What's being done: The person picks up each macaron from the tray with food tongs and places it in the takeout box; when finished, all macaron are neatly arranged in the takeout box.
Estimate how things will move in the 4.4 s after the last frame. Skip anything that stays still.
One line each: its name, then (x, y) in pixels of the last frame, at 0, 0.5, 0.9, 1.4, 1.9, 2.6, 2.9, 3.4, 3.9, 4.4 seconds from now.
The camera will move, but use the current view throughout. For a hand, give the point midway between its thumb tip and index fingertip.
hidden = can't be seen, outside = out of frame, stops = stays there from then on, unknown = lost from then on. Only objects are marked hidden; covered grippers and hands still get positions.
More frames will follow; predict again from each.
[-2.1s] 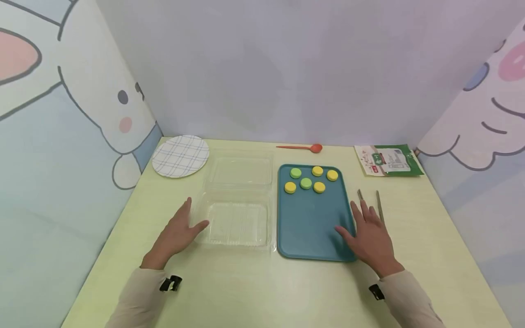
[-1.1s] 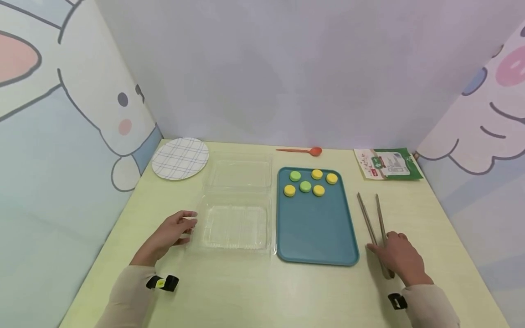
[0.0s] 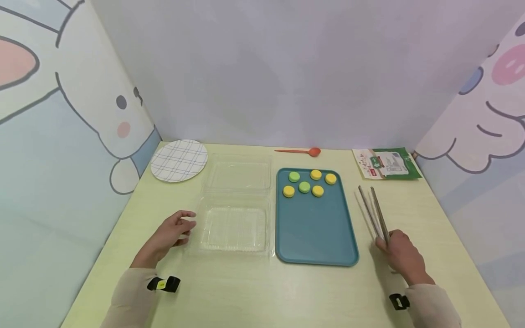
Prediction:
metal food tongs: (378, 225) (373, 216) (363, 211) (354, 202) (352, 201) (353, 202) (352, 200) (342, 199) (330, 202) (314, 206)
yellow macaron: (331, 179) (331, 179) (331, 179) (331, 179) (331, 179) (330, 179) (330, 176) (318, 177) (303, 181) (287, 187)
right hand: (390, 243) (386, 229) (374, 227) (366, 220) (365, 218) (366, 219) (366, 217) (359, 216) (347, 218) (332, 224)

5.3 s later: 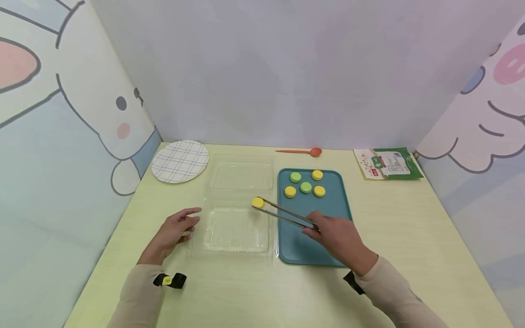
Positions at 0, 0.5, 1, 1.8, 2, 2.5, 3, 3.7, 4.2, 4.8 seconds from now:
metal food tongs: (290, 217) (282, 221) (280, 218) (282, 218) (285, 217) (307, 213) (325, 210) (339, 210) (343, 210) (344, 210)
yellow macaron: (258, 202) (252, 212) (254, 212) stops
right hand: (308, 233) (296, 237) (292, 232) (297, 231) (300, 232) (321, 230) (341, 229) (355, 228) (358, 229) (360, 229)

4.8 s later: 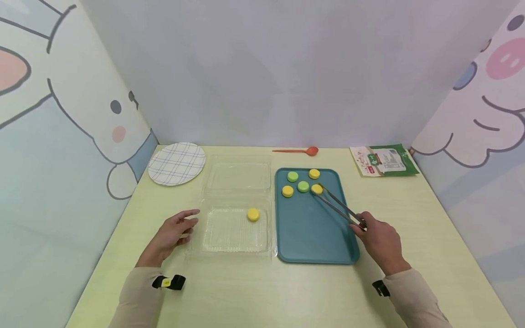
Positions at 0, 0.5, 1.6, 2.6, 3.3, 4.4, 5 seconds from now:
metal food tongs: (341, 208) (342, 208) (326, 207) (304, 216) (288, 229) (280, 235) (277, 233)
yellow macaron: (317, 189) (318, 188) (296, 187) (268, 204) (254, 228) (251, 238) (251, 239)
right hand: (358, 227) (358, 226) (345, 226) (321, 230) (306, 240) (297, 245) (292, 242)

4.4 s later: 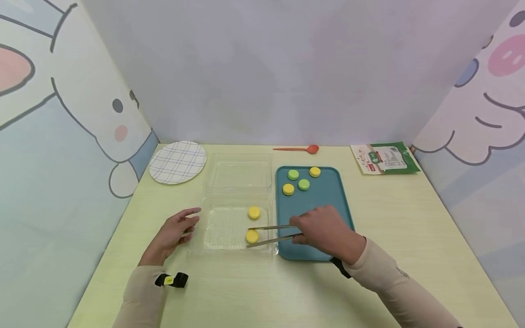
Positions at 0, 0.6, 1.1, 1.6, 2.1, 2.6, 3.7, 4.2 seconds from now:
metal food tongs: (281, 232) (278, 231) (279, 226) (292, 215) (305, 208) (317, 204) (329, 200) (329, 201)
right hand: (297, 242) (293, 240) (296, 236) (306, 228) (320, 223) (328, 216) (344, 214) (344, 216)

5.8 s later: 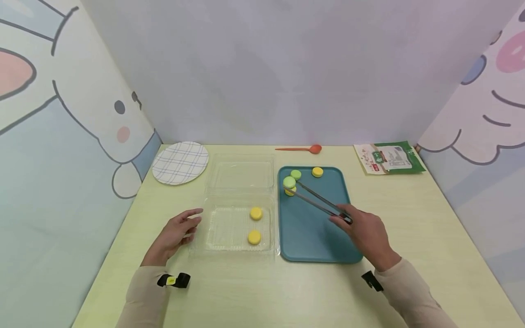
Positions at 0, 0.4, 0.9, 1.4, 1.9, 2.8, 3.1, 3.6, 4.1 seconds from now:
metal food tongs: (320, 202) (312, 205) (299, 211) (283, 217) (273, 218) stops
green macaron: (289, 182) (279, 186) (264, 194) (250, 205) (240, 209) stops
right hand: (336, 217) (328, 222) (316, 226) (300, 230) (286, 230) (276, 229) (278, 229) (279, 229) (283, 229)

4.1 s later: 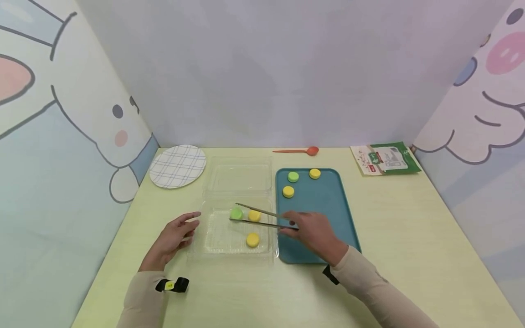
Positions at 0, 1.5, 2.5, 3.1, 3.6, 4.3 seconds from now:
metal food tongs: (268, 219) (311, 203) (314, 206) (315, 206) (314, 205) (302, 209)
yellow macaron: (288, 191) (288, 191) (288, 191) (289, 189) (288, 188) (270, 190)
right hand: (282, 230) (326, 218) (327, 220) (328, 219) (328, 219) (319, 223)

